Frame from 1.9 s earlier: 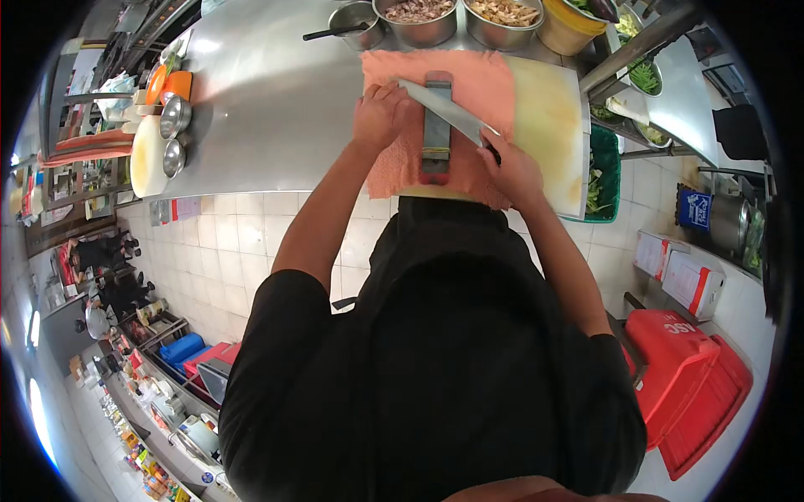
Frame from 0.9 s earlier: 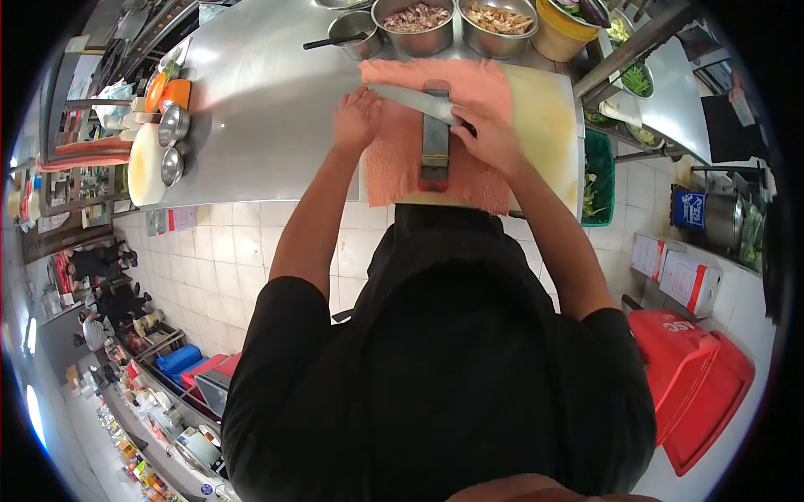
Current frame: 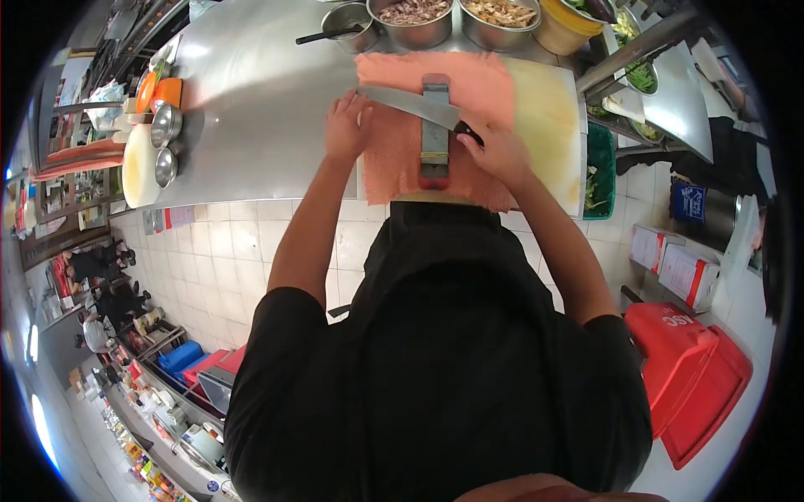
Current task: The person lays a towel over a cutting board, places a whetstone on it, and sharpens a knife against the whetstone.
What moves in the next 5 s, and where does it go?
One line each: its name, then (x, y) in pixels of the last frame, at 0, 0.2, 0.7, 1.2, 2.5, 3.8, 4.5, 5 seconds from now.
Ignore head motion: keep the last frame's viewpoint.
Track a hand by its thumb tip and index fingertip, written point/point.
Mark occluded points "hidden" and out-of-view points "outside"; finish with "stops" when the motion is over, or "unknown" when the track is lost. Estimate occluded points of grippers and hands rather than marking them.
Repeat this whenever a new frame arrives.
chef's knife with black handle: (427, 109) (443, 139) (437, 131) (428, 121) (461, 137) (484, 148) (466, 152) (455, 148)
left hand: (370, 113)/(368, 99) (380, 135)/(379, 121) (374, 133)/(371, 118) (366, 126)/(362, 112) (404, 127)/(399, 112) (426, 126)/(427, 115) (408, 137)/(407, 128) (397, 140)/(394, 126)
right hand: (464, 141)/(465, 118) (480, 170)/(481, 144) (477, 161)/(476, 138) (467, 146)/(464, 120) (494, 174)/(498, 152) (515, 196)/(519, 174) (500, 189)/(501, 169) (492, 186)/(492, 166)

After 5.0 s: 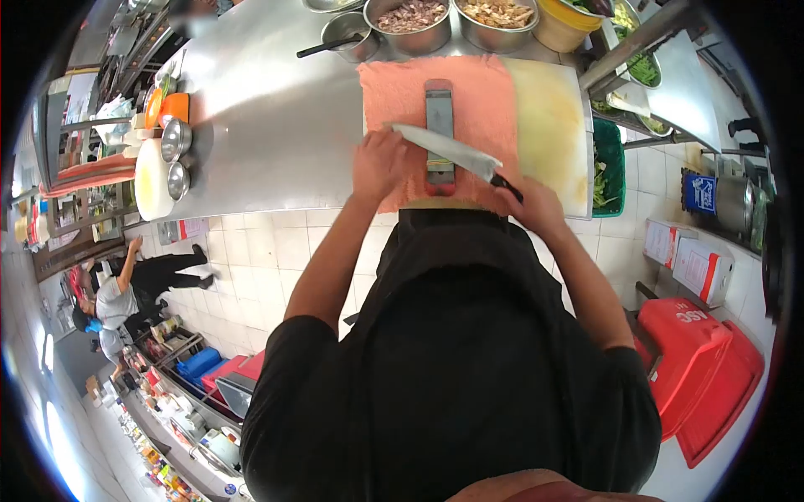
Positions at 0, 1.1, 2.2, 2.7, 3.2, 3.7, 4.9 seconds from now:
chef's knife with black handle: (461, 154) (450, 126) (494, 173) (485, 172) (480, 160) (460, 131) (450, 152)
left hand: (403, 149)/(400, 135) (394, 123)/(390, 109) (442, 154)/(442, 140) (441, 148)/(442, 132) (431, 134)/(434, 118) (402, 110)/(402, 102) (387, 150)/(385, 138)
right hand: (498, 191)/(498, 171) (487, 157)/(490, 137) (523, 220)/(530, 199) (508, 225)/(520, 205) (504, 209)/(516, 189) (492, 171)/(499, 154) (486, 181)/(487, 161)

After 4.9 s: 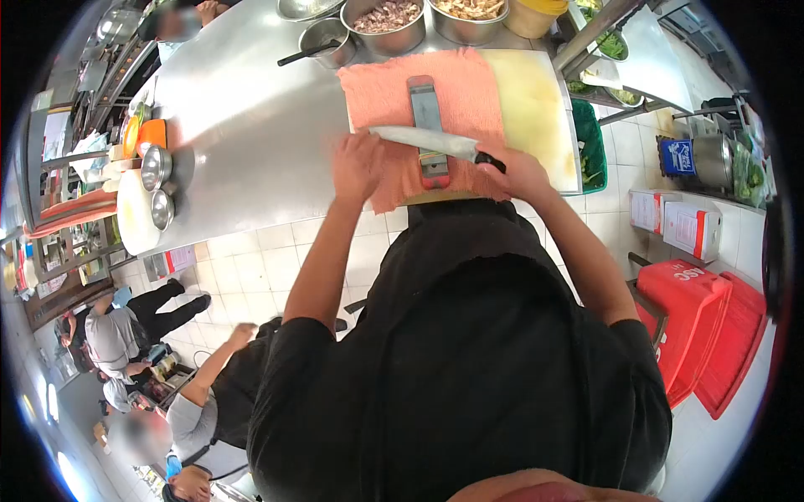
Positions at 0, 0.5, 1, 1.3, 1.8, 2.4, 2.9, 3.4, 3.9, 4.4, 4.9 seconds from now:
chef's knife with black handle: (442, 143) (417, 122) (430, 140) (411, 125) (416, 134) (409, 126) (440, 125) (473, 154) (470, 143) (459, 123) (451, 126)
left hand: (379, 149)/(376, 137) (357, 138)/(353, 127) (375, 156)/(371, 141) (351, 148)/(349, 135) (359, 168)/(355, 152) (348, 152)/(346, 135) (378, 127)/(380, 112) (412, 149)/(424, 132) (413, 138)/(427, 121) (396, 118)/(404, 105) (387, 128)/(395, 110)
right hand: (482, 167)/(480, 148) (457, 139)/(462, 115) (474, 159)/(477, 135) (450, 135)/(453, 114) (456, 143)/(459, 124) (449, 138)/(451, 119) (477, 150)/(487, 135) (514, 198)/(517, 176) (511, 195)/(513, 174) (494, 167)/(495, 150) (491, 168)/(493, 145)

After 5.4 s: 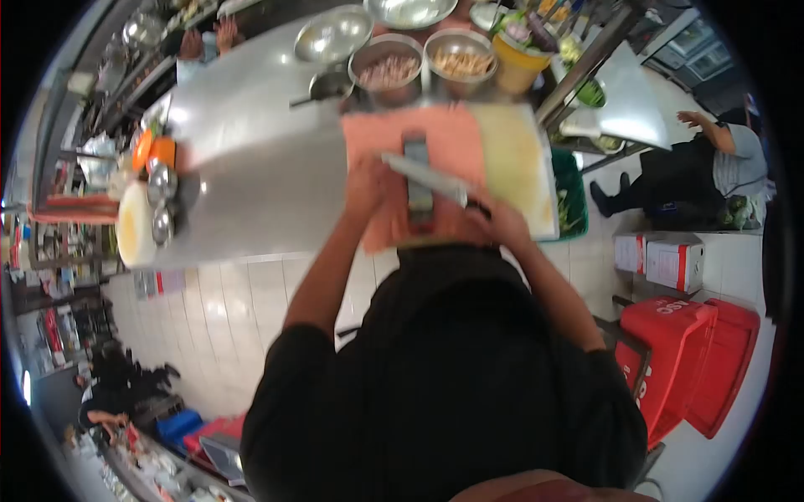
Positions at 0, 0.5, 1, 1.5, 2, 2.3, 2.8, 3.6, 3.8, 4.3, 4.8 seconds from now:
chef's knife with black handle: (440, 183) (440, 184) (436, 185) (446, 198) (440, 187) (438, 187) (418, 181) (401, 179) (397, 178) (413, 178) (445, 197)
left hand: (381, 180)/(388, 167) (381, 181)/(389, 168) (378, 182)/(387, 169) (383, 199)/(392, 184) (380, 189)/(388, 174) (373, 188)/(382, 172) (353, 190)/(361, 173) (336, 197)/(344, 181) (333, 200)/(339, 185) (354, 190)/(360, 170) (383, 197)/(395, 180)
right hand: (470, 214)/(471, 198) (472, 215)/(473, 196) (468, 212)/(469, 195) (480, 226)/(480, 208) (473, 216)/(474, 197) (469, 215)/(469, 196) (454, 205)/(451, 187) (439, 197)/(431, 178) (434, 195)/(428, 178) (453, 202)/(450, 184) (478, 231)/(481, 211)

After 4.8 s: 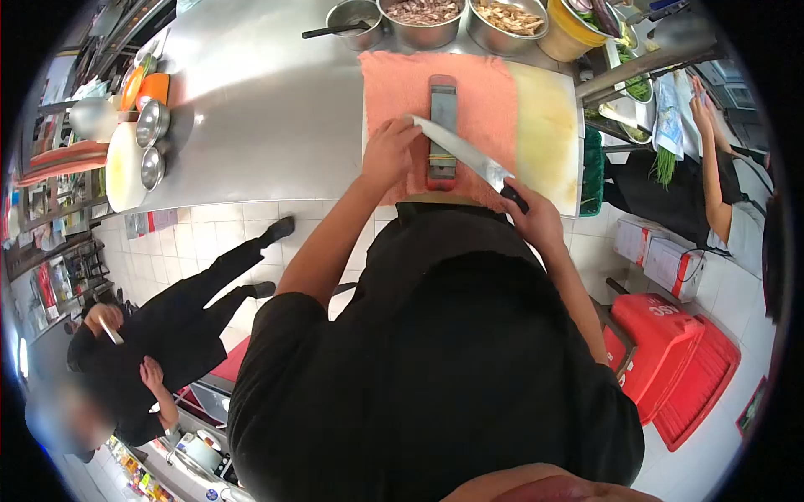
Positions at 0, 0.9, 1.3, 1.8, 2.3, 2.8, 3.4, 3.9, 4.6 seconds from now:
chef's knife with black handle: (472, 157) (496, 171) (494, 171) (483, 159) (468, 147) (461, 141) (468, 135) (457, 125) (453, 127)
left hand: (403, 146)/(418, 129) (436, 154)/(453, 139) (427, 148)/(443, 137) (413, 140)/(425, 125) (400, 131)/(414, 117) (390, 128)/(404, 110) (396, 125)/(409, 102) (432, 121)/(435, 106) (429, 125)/(430, 111)
right hand: (503, 200)/(509, 179) (523, 231)/(532, 208) (522, 222)/(528, 200) (514, 203)/(517, 185) (498, 189)/(503, 169) (489, 181)/(494, 161) (500, 161)/(492, 166) (481, 153)/(488, 135) (479, 156)/(484, 138)

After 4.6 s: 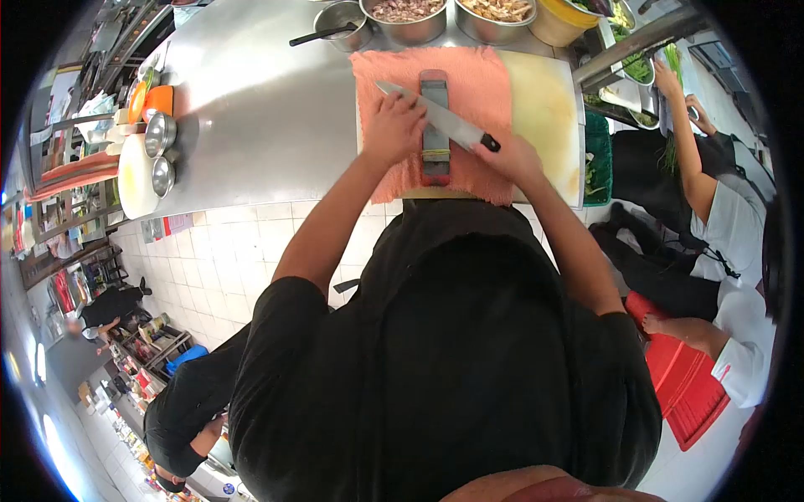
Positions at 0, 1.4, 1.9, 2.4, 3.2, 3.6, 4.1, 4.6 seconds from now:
chef's knife with black handle: (446, 122) (464, 145) (478, 153) (486, 164) (475, 146) (463, 137) stops
left hand: (422, 122)/(422, 108) (443, 148)/(445, 134) (453, 152)/(457, 136) (463, 165)/(469, 149) (450, 142)/(453, 128) (438, 135)/(440, 121) stops
right hand: (474, 149)/(479, 131) (496, 179)/(502, 160) (504, 188)/(512, 166) (510, 200)/(521, 178) (498, 178)/(506, 161) (488, 169)/(498, 158) stops

